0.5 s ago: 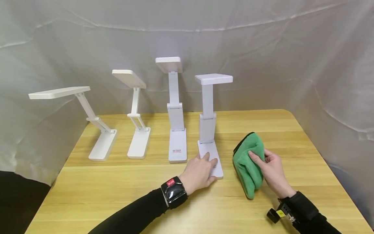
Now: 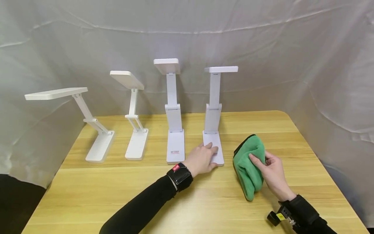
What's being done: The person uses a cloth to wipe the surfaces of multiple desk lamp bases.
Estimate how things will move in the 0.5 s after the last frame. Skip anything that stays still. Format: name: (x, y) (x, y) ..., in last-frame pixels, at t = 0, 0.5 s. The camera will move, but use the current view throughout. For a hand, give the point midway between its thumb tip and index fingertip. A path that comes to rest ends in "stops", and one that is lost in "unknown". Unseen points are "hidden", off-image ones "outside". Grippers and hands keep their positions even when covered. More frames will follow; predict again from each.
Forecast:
left hand: (219, 157) (217, 146)

